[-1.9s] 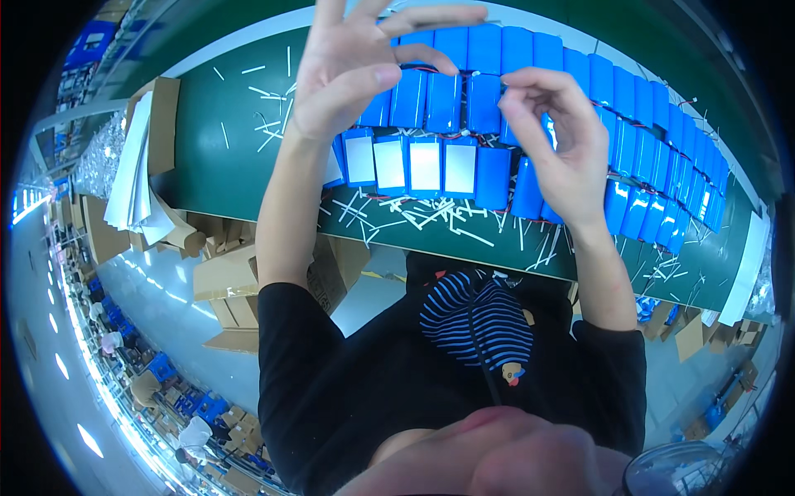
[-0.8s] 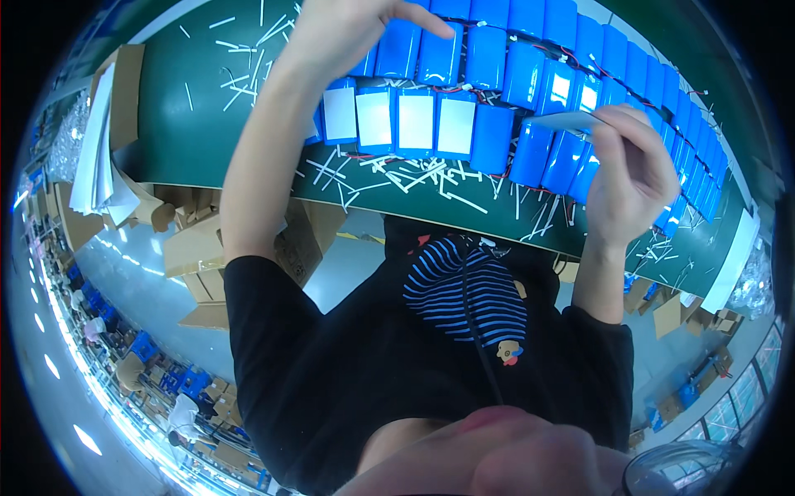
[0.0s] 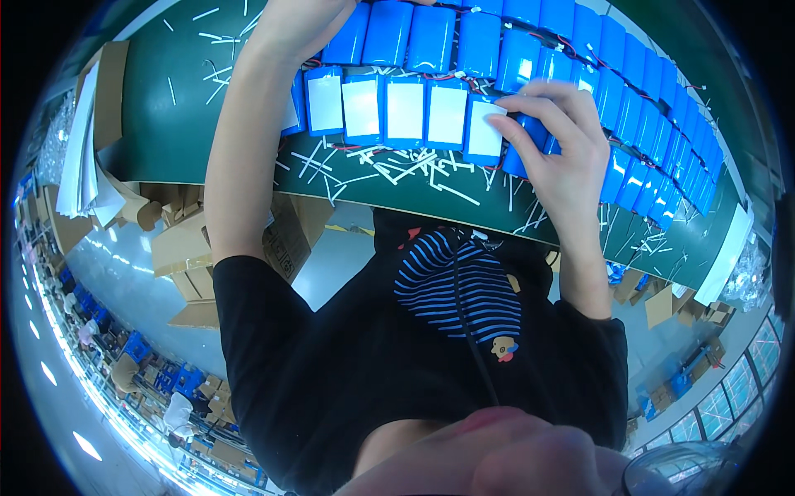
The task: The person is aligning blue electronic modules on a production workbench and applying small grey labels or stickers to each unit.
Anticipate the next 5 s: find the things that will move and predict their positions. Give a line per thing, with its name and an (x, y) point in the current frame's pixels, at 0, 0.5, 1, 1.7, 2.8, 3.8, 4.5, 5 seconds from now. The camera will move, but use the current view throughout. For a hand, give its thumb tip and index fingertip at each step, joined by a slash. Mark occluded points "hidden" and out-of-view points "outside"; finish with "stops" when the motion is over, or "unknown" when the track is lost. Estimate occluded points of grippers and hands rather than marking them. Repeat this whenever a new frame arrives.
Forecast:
small grey label with white face: hidden (476, 12) (430, 89) (311, 23) (301, 30) stops
long white label backing sheet: (725, 254) (725, 254) (725, 254) (725, 254) (725, 254) (728, 238) (732, 249) (733, 225)
left hand: outside (444, 28)/outside outside outside outside outside outside unknown
right hand: (501, 114)/(505, 100) (512, 66)/(518, 44) (457, 63)/(444, 49) (318, 5)/(322, 2) (318, 18)/outside (708, 242)/(719, 254) (710, 220)/(720, 232) (750, 240)/(758, 226)

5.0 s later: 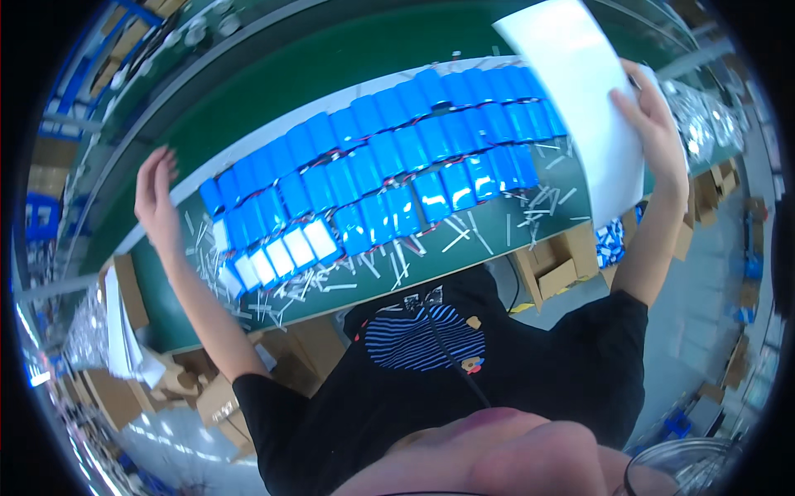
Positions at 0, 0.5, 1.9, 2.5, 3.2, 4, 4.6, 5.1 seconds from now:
long white label backing sheet: (586, 105) (379, 230) (401, 245) (406, 248) (398, 208) (413, 225) (402, 207) (407, 191)
left hand: (163, 164)/(167, 149) (357, 184)/(357, 162) (179, 256)/(178, 243) (173, 257)/(166, 248) (373, 172)/(372, 165) (362, 174)/(376, 174) (388, 187)/(386, 142) (297, 190)/(287, 148)
right hand: (614, 92)/(617, 71) (381, 194)/(372, 176) (386, 211)/(389, 204) (385, 212)/(389, 204) (420, 130)/(407, 146) (417, 110)/(407, 122) (429, 105)/(411, 112) (436, 93)/(426, 100)

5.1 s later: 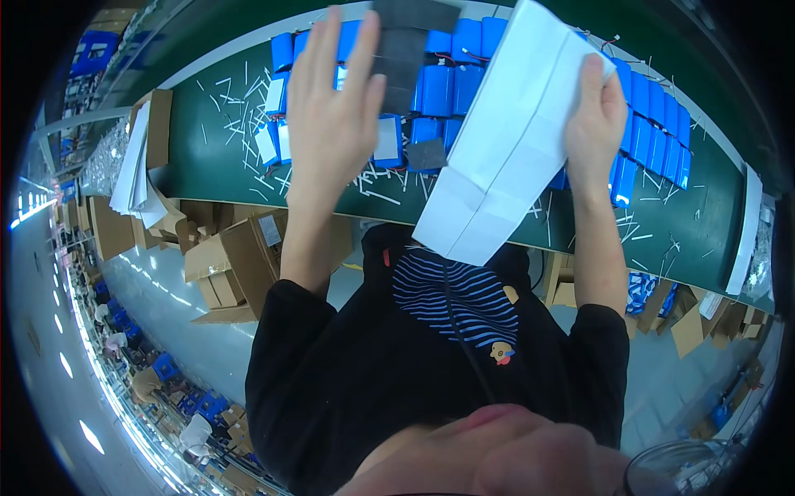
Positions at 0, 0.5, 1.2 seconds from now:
long white label backing sheet: (512, 139) (515, 141) (622, 161)
bunch of grey labels: (404, 50) (415, 116) (400, 209)
left hand: (381, 80)/(389, 31) (405, 151)/(406, 83) (393, 214)/(372, 189)
right hand: (580, 58)/(562, 58) (599, 53)/(579, 55) (713, 109)/(699, 101)

